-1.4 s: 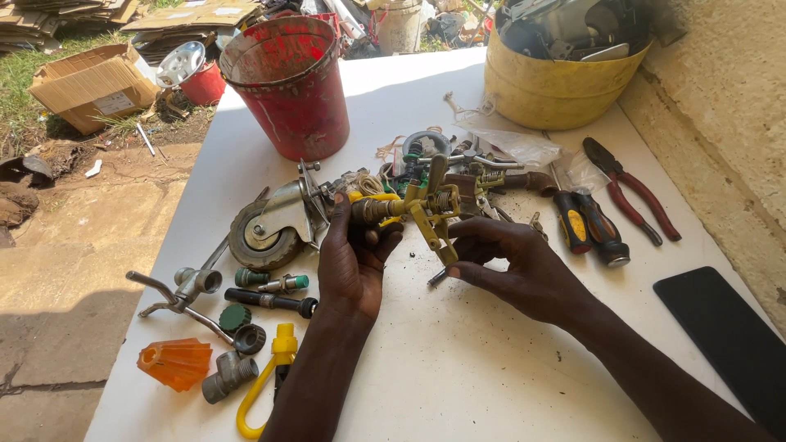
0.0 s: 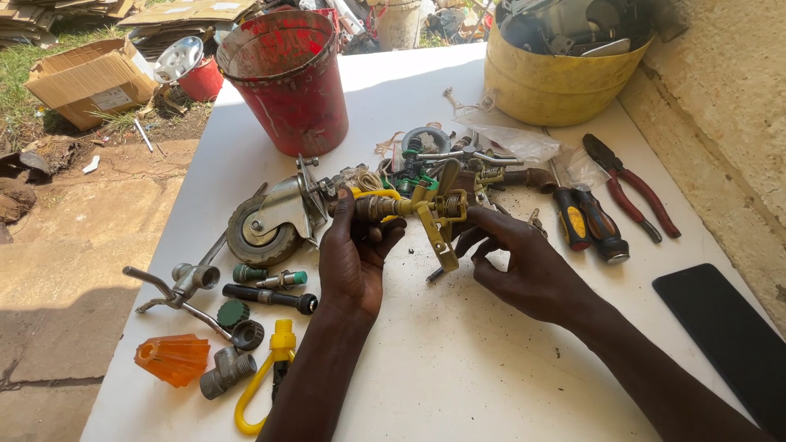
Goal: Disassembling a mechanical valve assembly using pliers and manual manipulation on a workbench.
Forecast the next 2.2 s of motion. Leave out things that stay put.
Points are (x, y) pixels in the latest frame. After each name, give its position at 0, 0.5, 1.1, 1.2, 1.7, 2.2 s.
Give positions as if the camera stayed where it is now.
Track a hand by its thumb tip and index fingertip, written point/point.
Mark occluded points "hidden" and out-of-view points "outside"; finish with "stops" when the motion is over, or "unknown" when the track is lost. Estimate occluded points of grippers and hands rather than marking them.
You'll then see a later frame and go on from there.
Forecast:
brass sprinkler valve assembly: (420, 209) (419, 210) (416, 209) (416, 211) (419, 208) (452, 194)
left hand: (344, 191)/(376, 204) (344, 190)/(380, 202) (336, 188)/(370, 203) (339, 190)/(371, 204) (344, 189)/(374, 201) (431, 224)/(433, 235)
right hand: (476, 263)/(445, 220) (442, 266)/(430, 246) (468, 259)/(445, 234) (457, 253)/(439, 241) (451, 252)/(441, 258) (509, 195)/(492, 207)

